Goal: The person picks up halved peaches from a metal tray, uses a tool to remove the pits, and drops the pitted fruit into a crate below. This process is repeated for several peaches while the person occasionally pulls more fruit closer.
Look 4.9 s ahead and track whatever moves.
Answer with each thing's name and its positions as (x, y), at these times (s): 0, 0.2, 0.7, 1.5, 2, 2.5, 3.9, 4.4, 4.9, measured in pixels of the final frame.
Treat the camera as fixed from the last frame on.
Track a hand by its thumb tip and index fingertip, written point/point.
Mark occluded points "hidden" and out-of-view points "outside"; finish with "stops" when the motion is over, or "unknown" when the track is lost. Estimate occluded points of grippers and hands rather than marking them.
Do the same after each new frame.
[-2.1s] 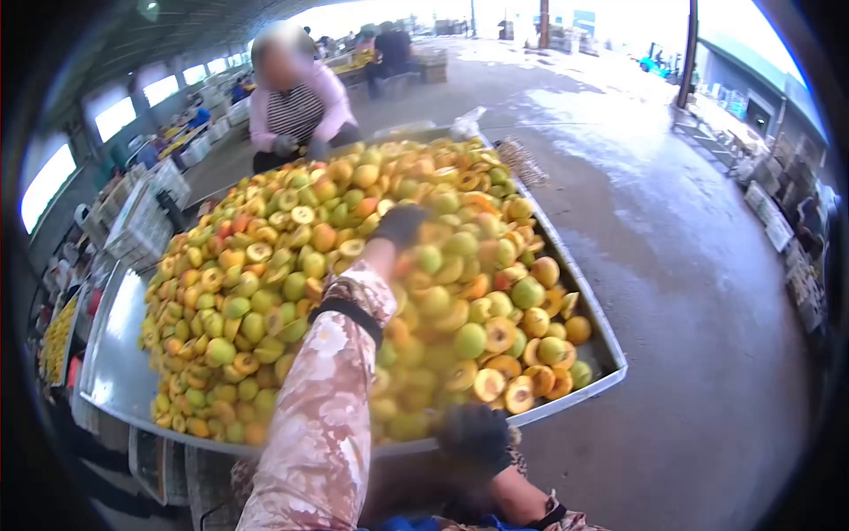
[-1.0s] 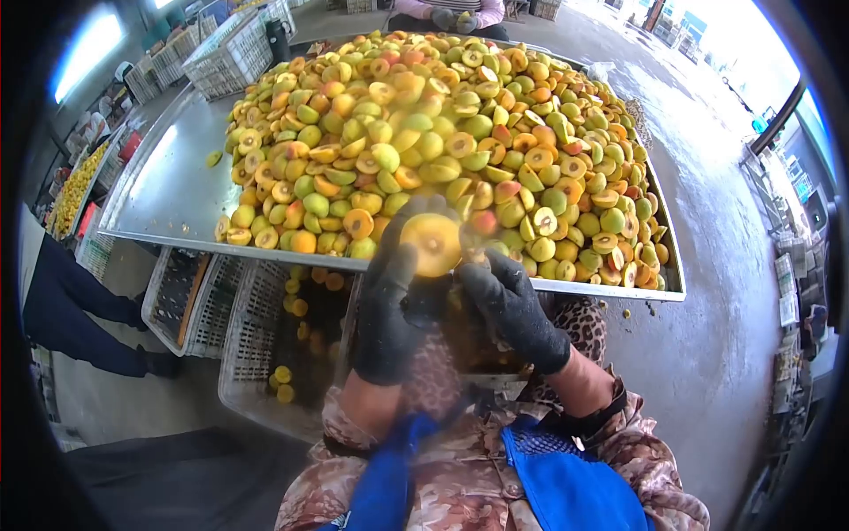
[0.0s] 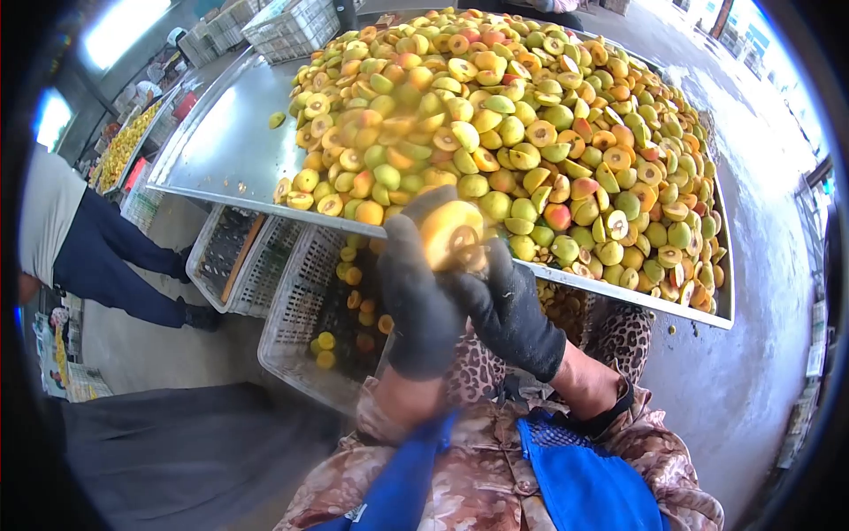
small metal pitting tool: (470, 256) (535, 261) hidden hidden hidden hidden (623, 280) (623, 281) (629, 301)
yellow-orange peach half: (451, 234) (528, 233) (654, 282) (573, 289) hidden hidden hidden hidden hidden
yellow peach half: hidden hidden hidden hidden hidden hidden (634, 257) (632, 258) (646, 282)
left hand: (385, 220)/(443, 196) (478, 200)/(524, 199) (655, 226)/(651, 261) (549, 241)/(576, 266) (486, 60)/(476, 41) (499, 97)/(501, 85) (619, 221)/(636, 228) (614, 217)/(632, 230) (640, 242)/(650, 260)
right hand: (446, 283)/(470, 255) (513, 278)/(530, 251) (617, 312)/(608, 290) (587, 370)/(586, 341) (559, 356)/(557, 355) (594, 331)/(575, 342) (613, 289)/(617, 280) (602, 302)/(606, 285) (614, 312)/(619, 284)

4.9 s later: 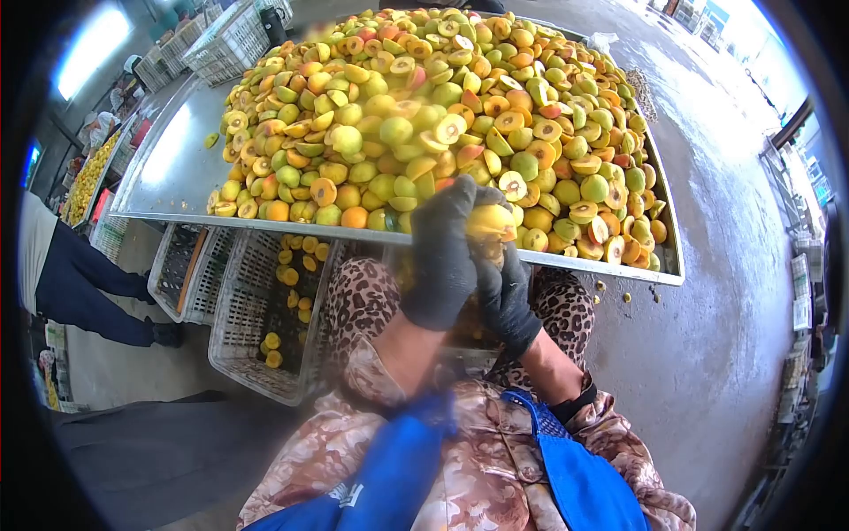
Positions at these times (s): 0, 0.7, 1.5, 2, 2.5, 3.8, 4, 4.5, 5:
small metal pitting tool: (491, 252) hidden hidden hidden hidden hidden hidden (448, 294) (469, 254)
yellow peach half: (490, 224) (497, 238) (533, 262) (529, 253) (542, 227) (545, 290) (383, 236) hidden hidden
left hand: (464, 180)/(495, 201) (483, 205)/(493, 212) (531, 219)/(524, 240) (536, 218)/(538, 228) (539, 175)/(549, 198) (566, 254)/(566, 271) (336, 200)/(380, 204) (351, 154)/(355, 130) (351, 180)/(373, 166)
right hand: (472, 266)/(477, 236) (450, 298)/(453, 268) (480, 301)/(466, 277) (481, 301)/(469, 296) (507, 274)/(485, 251) (484, 296)/(469, 258) (455, 310)/(435, 294) (441, 309)/(455, 300) (448, 267)/(443, 265)

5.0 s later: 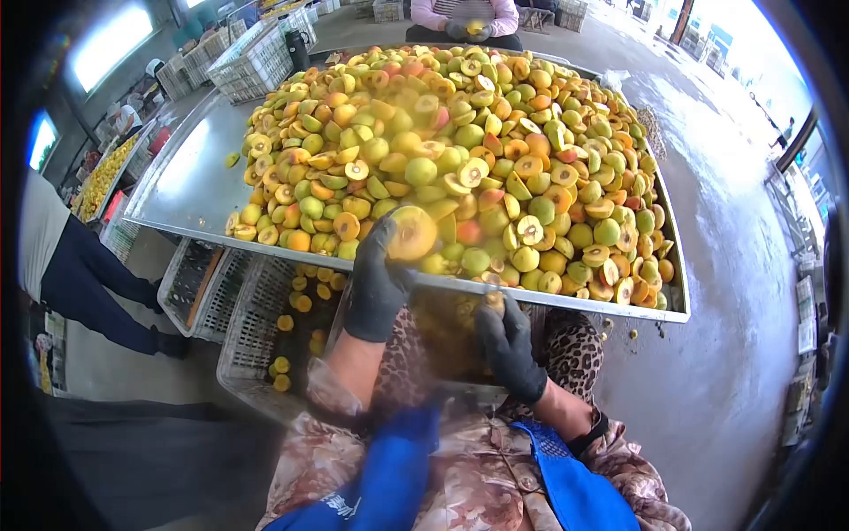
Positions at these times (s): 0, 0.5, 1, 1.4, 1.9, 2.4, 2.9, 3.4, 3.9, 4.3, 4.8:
small metal pitting tool: (492, 299) (502, 294) (510, 310) (505, 327) (485, 334) (471, 339) (483, 311) (560, 303) (543, 329) hidden hidden
yellow-green peach half: (410, 234) (490, 275) (510, 288) (524, 308) (510, 355) hidden hidden hidden hidden hidden hidden
small orange peach half: (346, 226) (346, 226) (346, 226) (346, 226) (346, 226) (346, 226) (396, 243) (499, 305) (546, 313) (554, 318) (567, 341)
left hand: (384, 223)/(404, 209) (452, 256)/(486, 244) (477, 267)/(507, 260) (508, 269)/(523, 285) (502, 297)/(518, 328) (338, 222)/(320, 210) (388, 233)/(393, 229) (490, 281)/(510, 280) (529, 289)/(549, 284) (529, 291)/(548, 290) (566, 295)/(565, 319)
right hand: (473, 311)/(466, 307) (484, 305)/(484, 295) (489, 326)/(491, 299) (489, 343)/(477, 328) (481, 378)/(463, 356) (463, 347)/(466, 347) (467, 326)/(468, 313) (528, 327)/(537, 323) (531, 339)/(525, 329) (525, 348)/(521, 329) (520, 364)/(500, 355)

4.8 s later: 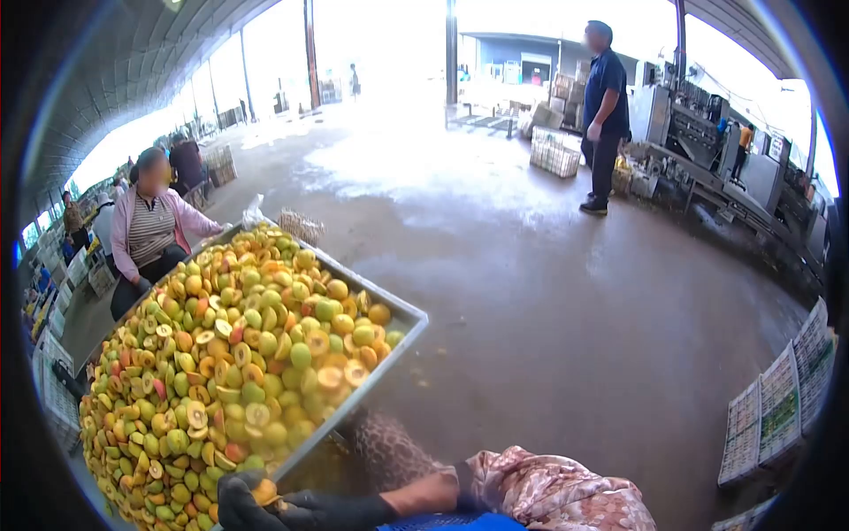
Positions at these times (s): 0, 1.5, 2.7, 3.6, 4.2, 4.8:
small orange peach half: (264, 493) (255, 473) (255, 491) (256, 481) (260, 463) (250, 475)
left hand: (226, 475)/(252, 481) (268, 480)/(259, 462) (235, 490)/(248, 468) (238, 481)/(252, 462) (242, 471)/(255, 448) (225, 474)/(244, 453)
right hand: (282, 519)/(280, 520) (272, 473)/(268, 466) (285, 508)/(275, 488) (279, 478)/(285, 481) (296, 476)/(291, 456) (282, 495)/(267, 459)

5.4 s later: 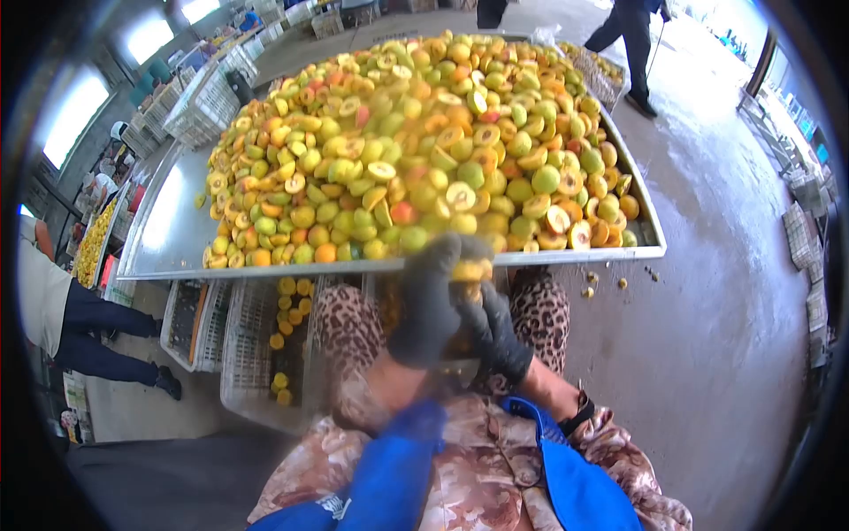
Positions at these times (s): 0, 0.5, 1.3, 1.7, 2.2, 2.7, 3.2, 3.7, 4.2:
small metal pitting tool: (471, 291) hidden hidden (459, 317) (436, 299) (452, 290) (457, 289) (463, 288) (427, 237)
small orange peach half: (471, 271) (447, 294) (281, 322) hidden hidden hidden hidden hidden hidden
large yellow peach half: hidden hidden hidden hidden hidden hidden hidden (352, 106) (407, 215)
left hand: (447, 241)/(479, 262) (439, 250)/(459, 285) (253, 310)/(266, 310) (277, 133)/(262, 117) (371, 139)/(359, 120) (364, 151)/(361, 139) (342, 118)/(337, 110) (351, 105)/(355, 99) (373, 211)/(396, 193)
right hand: (450, 325)/(456, 279) (448, 325)/(429, 301) (454, 335)/(462, 324) (461, 332)/(465, 321) (435, 315)/(440, 291) (447, 304)/(451, 277) (448, 294)/(449, 286) (453, 311)/(457, 288) (422, 255)/(427, 249)

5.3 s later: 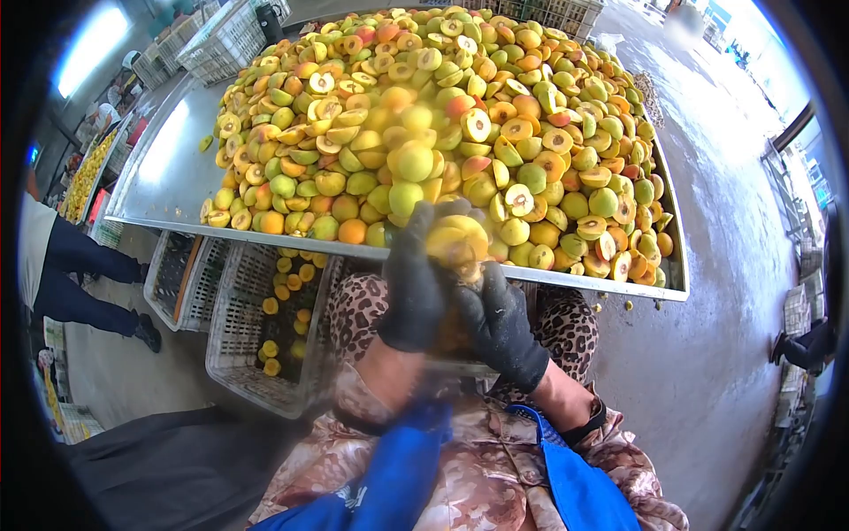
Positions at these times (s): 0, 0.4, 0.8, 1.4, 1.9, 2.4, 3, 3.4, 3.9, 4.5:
small metal pitting tool: (470, 273) (481, 262) (487, 277) (461, 258) hidden hidden hidden (478, 311) (471, 310) (492, 279)
large yellow peach half: (456, 243) (465, 239) (459, 245) (451, 241) (482, 251) (495, 275) (535, 326) (353, 263) hidden hidden
pale yellow peach half: (321, 82) (321, 82) (321, 82) (321, 82) (321, 82) (321, 82) (321, 82) (321, 82) (321, 82) (311, 100)
left hand: (418, 204)/(459, 205) (425, 206)/(470, 207) (407, 216)/(454, 211) (408, 208)/(448, 211) (438, 220)/(467, 227) (462, 218)/(482, 236) (564, 271)/(559, 301) (303, 222)/(344, 240) (325, 107)/(314, 107) (280, 95)/(304, 86)
right hand: (455, 294)/(471, 280) (469, 268)/(490, 227) (469, 293)/(481, 279) (455, 281)/(445, 267) (443, 289)/(440, 273) (453, 319)/(455, 304) (494, 319)/(485, 300) (475, 323)/(459, 315) (465, 320)/(480, 318) (486, 289)/(482, 280)

